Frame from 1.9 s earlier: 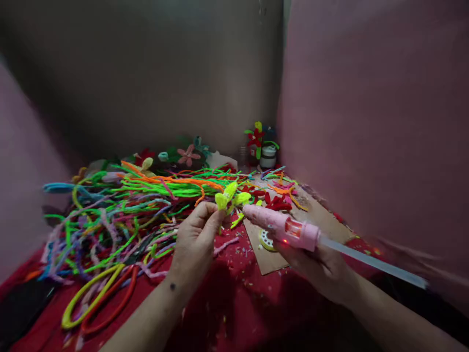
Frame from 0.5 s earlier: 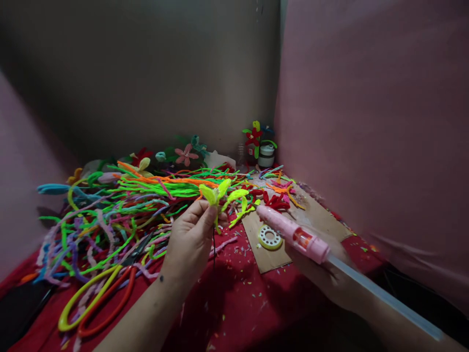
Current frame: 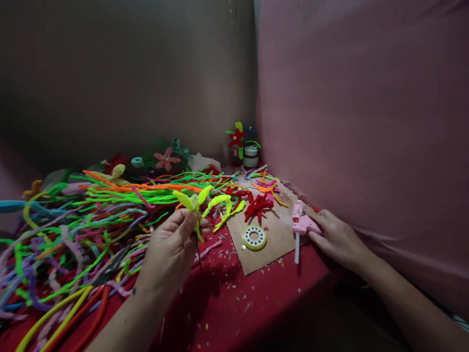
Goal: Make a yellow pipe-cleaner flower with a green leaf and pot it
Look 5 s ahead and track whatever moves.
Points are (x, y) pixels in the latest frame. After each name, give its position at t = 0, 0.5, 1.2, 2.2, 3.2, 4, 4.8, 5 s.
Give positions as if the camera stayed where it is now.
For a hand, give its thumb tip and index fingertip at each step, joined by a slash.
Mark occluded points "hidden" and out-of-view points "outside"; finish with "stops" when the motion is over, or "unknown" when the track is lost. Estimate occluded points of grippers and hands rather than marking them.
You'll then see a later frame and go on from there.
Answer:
pink hot glue gun: (303, 221) (312, 225) stops
yellow pipe-cleaner flower: (193, 201) (197, 205) (206, 208) (211, 213) (214, 222) (177, 200) (177, 200) (181, 202)
yellow pipe-cleaner petal: (218, 200) (225, 203) (230, 208) (223, 210) (230, 226) hidden hidden hidden
left hand: (201, 215)/(197, 217) (205, 217)/(202, 221) (210, 222)/(209, 225) (214, 232)/(205, 229) (221, 240)/(222, 243) (194, 214)/(186, 222) (192, 210)/(184, 217) (192, 210)/(189, 212)
right hand: (309, 228)/(303, 222) (254, 227)/(248, 224) (213, 225)/(214, 228) (210, 231)/(210, 232) (215, 235)/(216, 241) (245, 199)/(235, 202) (229, 201)/(224, 197) (232, 195)/(227, 192)

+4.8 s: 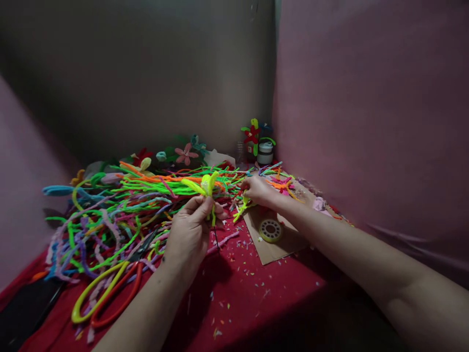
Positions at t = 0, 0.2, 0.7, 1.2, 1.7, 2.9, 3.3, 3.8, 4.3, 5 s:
pink hot glue gun: (320, 205) (320, 205) (320, 205) (321, 214) (328, 213) (274, 246) (273, 245) (273, 246) stops
yellow pipe-cleaner flower: (204, 188) (206, 191) (231, 201) (224, 195) (219, 192) (224, 195) stops
yellow pipe-cleaner petal: (244, 202) (242, 197) (251, 201) (246, 196) (241, 193) (245, 196) stops
left hand: (218, 198)/(210, 204) (217, 198)/(213, 201) (241, 212)/(239, 207) (235, 209)/(226, 212) (230, 207)/(221, 211) (230, 209)/(224, 216) stops
right hand: (246, 194)/(241, 191) (251, 188)/(246, 185) (260, 201)/(264, 198) (325, 215)/(320, 201) (332, 226)/(333, 202) (286, 266)/(283, 235) (287, 265)/(283, 236) (289, 267)/(283, 238) stops

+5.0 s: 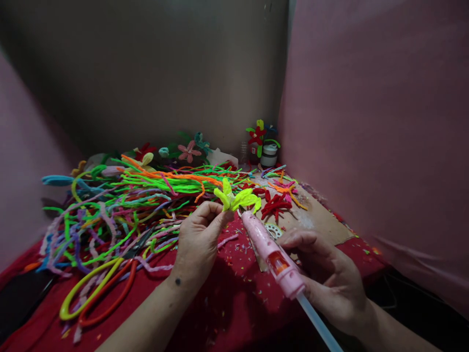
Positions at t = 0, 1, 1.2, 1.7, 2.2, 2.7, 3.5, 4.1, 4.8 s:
pink hot glue gun: (276, 259) (278, 262) (281, 265) (324, 230) (340, 232) stops
yellow pipe-cleaner flower: (229, 196) (229, 196) (225, 195) (221, 193) (227, 196) (234, 202) stops
yellow pipe-cleaner petal: (249, 200) (250, 201) (247, 197) (244, 195) (252, 199) (259, 203) (255, 199) (252, 200) (251, 200)
left hand: (234, 212)/(226, 219) (234, 213)/(227, 219) (232, 211)/(224, 217) (231, 208)/(222, 214) (240, 211)/(226, 216) (242, 219)/(235, 222) (240, 218)/(239, 220) (245, 223)/(241, 225) (250, 226)/(243, 220)
right hand: (292, 277)/(288, 249) (292, 278)/(291, 250) (297, 277)/(296, 252) (328, 237)/(328, 234) (304, 232)/(296, 233) (244, 220)/(246, 217) (243, 219)/(241, 212) (244, 223)/(242, 216) (244, 224)/(241, 220)

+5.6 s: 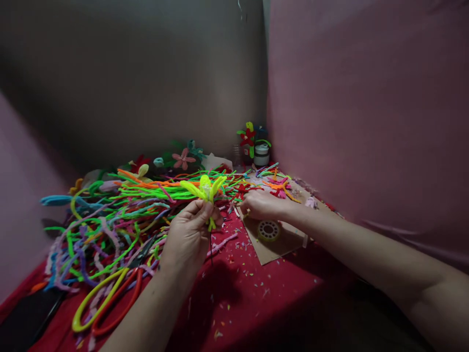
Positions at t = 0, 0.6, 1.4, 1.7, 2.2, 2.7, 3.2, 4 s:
pink hot glue gun: (312, 204) (312, 204) (312, 204) (312, 204) (317, 216) (302, 195) (243, 178) (236, 189)
yellow pipe-cleaner flower: (204, 190) (209, 193) (224, 198) (222, 198) (210, 190) (185, 182) (148, 178) (152, 180)
yellow pipe-cleaner petal: hidden (239, 197) (239, 205) (248, 214) (252, 207) (234, 196) (201, 184) (199, 186)
left hand: (217, 203)/(211, 213) (221, 205)/(217, 215) (234, 214)/(230, 218) (233, 213)/(228, 217) (220, 204)/(217, 210) (196, 192)/(194, 201) (160, 189)/(160, 197) (164, 189)/(163, 196)
right hand: (253, 211)/(246, 216) (248, 214)/(250, 208) (238, 228)/(244, 225) (243, 234)/(248, 227) (323, 222)/(321, 212) (306, 209)/(297, 202) (252, 187)/(237, 196) (244, 204)/(236, 212)

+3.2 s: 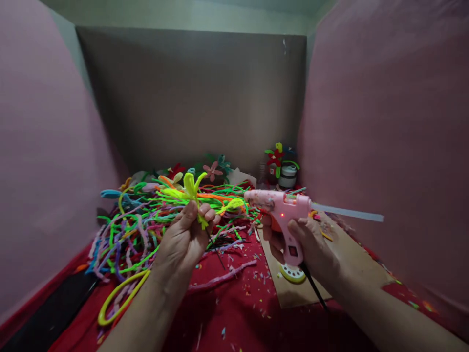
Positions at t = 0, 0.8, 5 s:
pink hot glue gun: (286, 213) (275, 221) (352, 255)
right hand: (288, 219)/(268, 223) (277, 235)/(264, 239) (353, 263)/(352, 254)

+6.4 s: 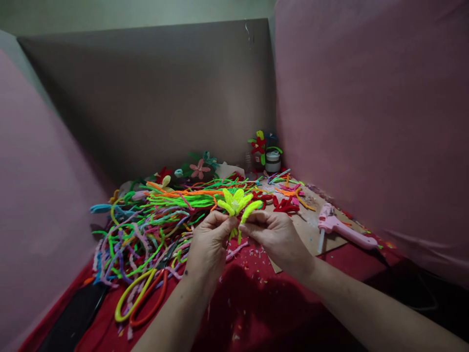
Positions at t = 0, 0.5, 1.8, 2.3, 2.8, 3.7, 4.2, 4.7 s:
yellow pipe-cleaner flower: (235, 203) (236, 207) (240, 210) (246, 217) (246, 213) (224, 199) (227, 200) (220, 199)
yellow pipe-cleaner petal: (251, 208) (246, 205) (243, 218) (246, 230) (247, 225) hidden hidden hidden
yellow tape roll with white dotted core: (288, 231) (288, 231) (288, 231) (288, 231) (288, 231) (281, 238) (271, 216) (255, 215)
left hand: (239, 219)/(230, 225) (241, 222)/(232, 226) (248, 229)/(246, 225) (239, 234)/(242, 241) (239, 232)/(245, 230) (233, 214)/(227, 217) (237, 215)/(236, 210) (229, 212)/(230, 211)
right hand: (238, 228)/(239, 232) (234, 226)/(236, 231) (248, 229)/(244, 223) (246, 229)/(240, 224) (244, 225)/(239, 219) (284, 248)/(270, 235) (268, 223)/(262, 200) (251, 221)/(246, 203)

